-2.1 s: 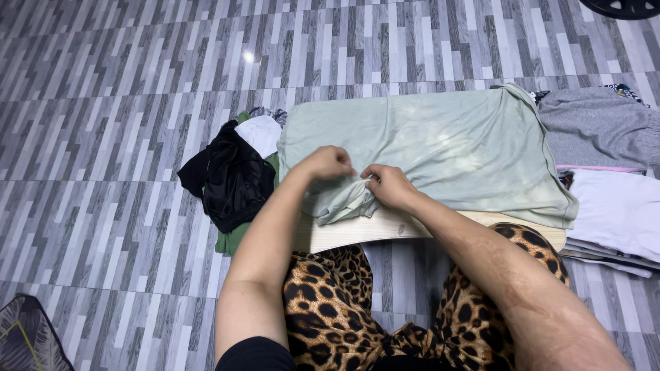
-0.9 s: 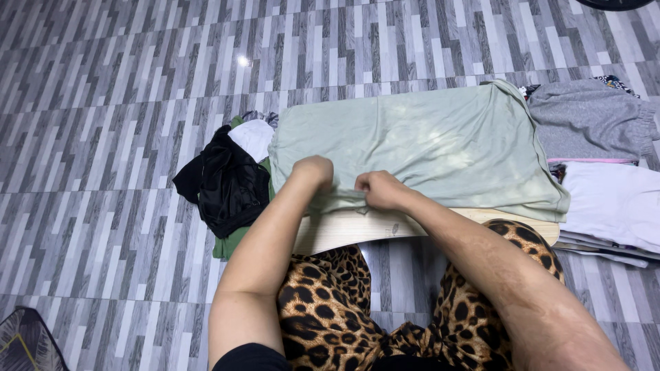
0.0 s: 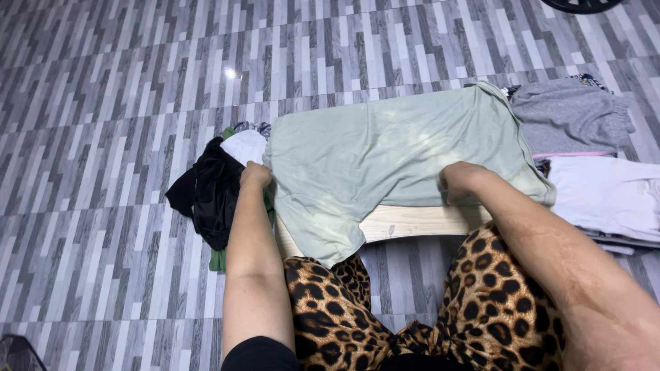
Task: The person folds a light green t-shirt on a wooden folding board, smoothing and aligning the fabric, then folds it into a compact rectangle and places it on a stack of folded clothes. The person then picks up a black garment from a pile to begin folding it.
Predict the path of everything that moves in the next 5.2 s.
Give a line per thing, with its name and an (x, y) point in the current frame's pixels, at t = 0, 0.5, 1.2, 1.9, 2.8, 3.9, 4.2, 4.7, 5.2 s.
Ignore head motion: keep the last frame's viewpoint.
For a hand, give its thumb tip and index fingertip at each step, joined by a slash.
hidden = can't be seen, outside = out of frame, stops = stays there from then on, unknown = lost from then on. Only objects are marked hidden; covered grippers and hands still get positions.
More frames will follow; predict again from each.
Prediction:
light green t-shirt: (397, 155) (387, 157) (384, 156) (379, 163) (380, 146) (380, 145) (381, 155) (392, 156) (393, 158)
left hand: (266, 168)/(251, 166) (254, 167)/(248, 168) (341, 242)/(330, 222) (318, 228)/(330, 227) (306, 137)/(306, 134) (347, 191)/(350, 188) (363, 212)/(368, 207) (293, 160)/(292, 154) (282, 180)/(264, 176)
right hand: (452, 204)/(446, 190) (451, 202)/(443, 202) (487, 210)/(480, 197) (517, 193)/(506, 189) (513, 133)/(505, 127) (487, 174)/(484, 171) (512, 188)/(514, 186) (421, 160)/(420, 157) (372, 175)/(378, 142)

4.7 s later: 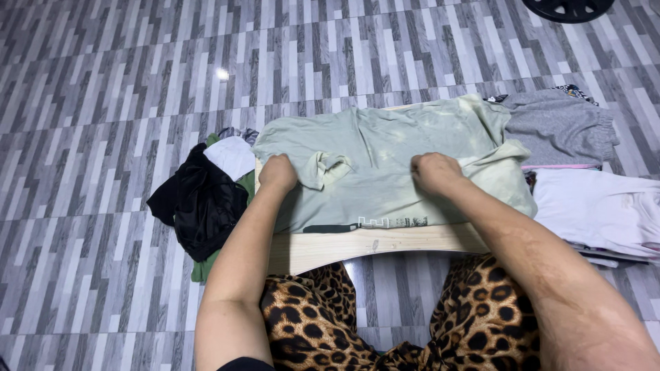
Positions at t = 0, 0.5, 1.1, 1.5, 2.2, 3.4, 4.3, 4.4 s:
left hand: (285, 170)/(285, 163) (273, 190)/(255, 185) (259, 175)/(245, 177) (263, 170)/(253, 161) (275, 145)/(262, 138) (275, 138)/(273, 139) (274, 202)/(281, 199) (270, 206)/(265, 199)
right hand: (415, 174)/(415, 170) (366, 187)/(373, 153) unknown

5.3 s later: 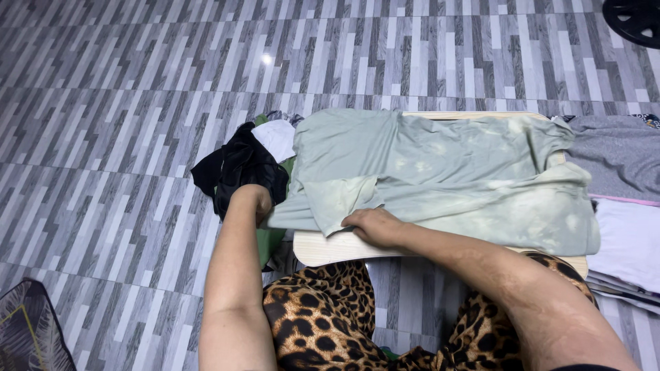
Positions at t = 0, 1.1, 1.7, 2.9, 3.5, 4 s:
light green t-shirt: (433, 180) (409, 176) (407, 173) (399, 168) (404, 166) (400, 173)
left hand: (255, 218)/(260, 219) (417, 180)/(418, 182) (422, 175)/(425, 175) (481, 236)/(497, 207) (486, 233)/(501, 205) (517, 133)/(525, 129)
right hand: (355, 232)/(344, 224) (538, 222)/(567, 206) (542, 229)/(556, 231) (528, 151)/(533, 152) (563, 142)/(554, 153) (538, 160)/(543, 162)

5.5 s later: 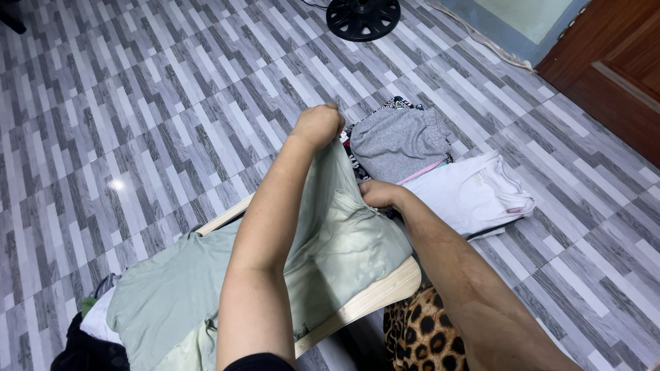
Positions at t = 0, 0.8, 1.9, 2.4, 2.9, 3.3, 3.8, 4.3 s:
light green t-shirt: (289, 263) (254, 267) (250, 266) (251, 275) (253, 276) (250, 278) (270, 280) (283, 281)
left hand: (333, 131)/(334, 134) (336, 135)/(339, 137) (318, 173)/(324, 153) (306, 221)/(297, 208) (317, 234)/(300, 213) (293, 235)/(273, 215) (149, 259)/(128, 259) (123, 275)/(116, 282)
right hand: (355, 208)/(351, 205) (364, 207)/(359, 205) (379, 238)/(374, 215) (385, 243)/(384, 231) (399, 226)/(403, 215) (316, 226)/(316, 203) (309, 206)/(303, 189) (308, 194)/(311, 186)

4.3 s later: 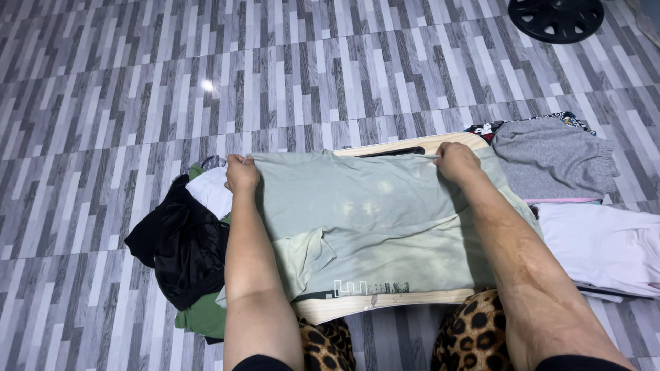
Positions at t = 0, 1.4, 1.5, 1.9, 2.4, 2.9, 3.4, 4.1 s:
light green t-shirt: (376, 225) (373, 229) (373, 228) (375, 235) (377, 237) (385, 233) (378, 226) (356, 218)
left hand: (250, 158)/(243, 161) (240, 231)/(245, 214) (250, 231)/(244, 215) (240, 227)/(235, 210) (252, 256)/(254, 232) (352, 245)/(347, 214) (360, 231)/(353, 211) (453, 239)/(465, 206)
right hand: (436, 159)/(441, 154) (494, 216)/(493, 207) (493, 217)/(493, 208) (500, 215)/(503, 209) (515, 233)/(508, 226) (443, 231)/(448, 203) (482, 193)/(486, 184) (492, 182)/(497, 187)

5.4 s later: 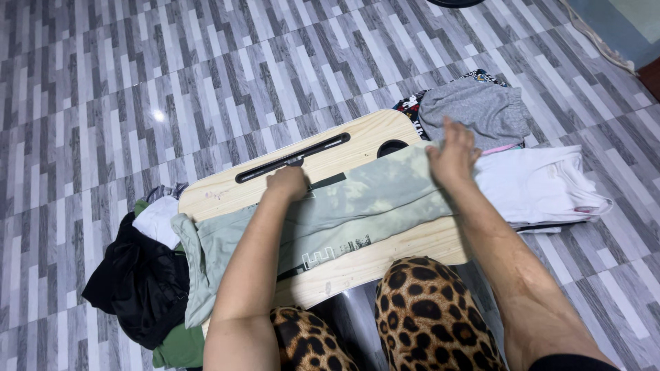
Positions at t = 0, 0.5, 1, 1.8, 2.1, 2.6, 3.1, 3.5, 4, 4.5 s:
light green t-shirt: (320, 218) (322, 210) (334, 213) (333, 216) (334, 217) (328, 217) (324, 210) (314, 210) stops
left hand: (303, 184)/(300, 181) (273, 182)/(275, 179) (205, 213)/(188, 208) (184, 224)/(183, 220) (175, 229)/(162, 223) (196, 220)/(171, 205) (347, 220)/(336, 183) (349, 244)/(348, 205) (361, 235)/(364, 206) (421, 213)/(419, 208)
right hand: (428, 150)/(442, 123) (373, 159)/(378, 148) (269, 252)/(258, 219) (264, 277)/(253, 239) (263, 278)/(252, 241) (262, 273)/(253, 238) (339, 190)/(344, 161) (393, 198)/(405, 166) (467, 191)/(469, 191) (478, 190)/(473, 192)

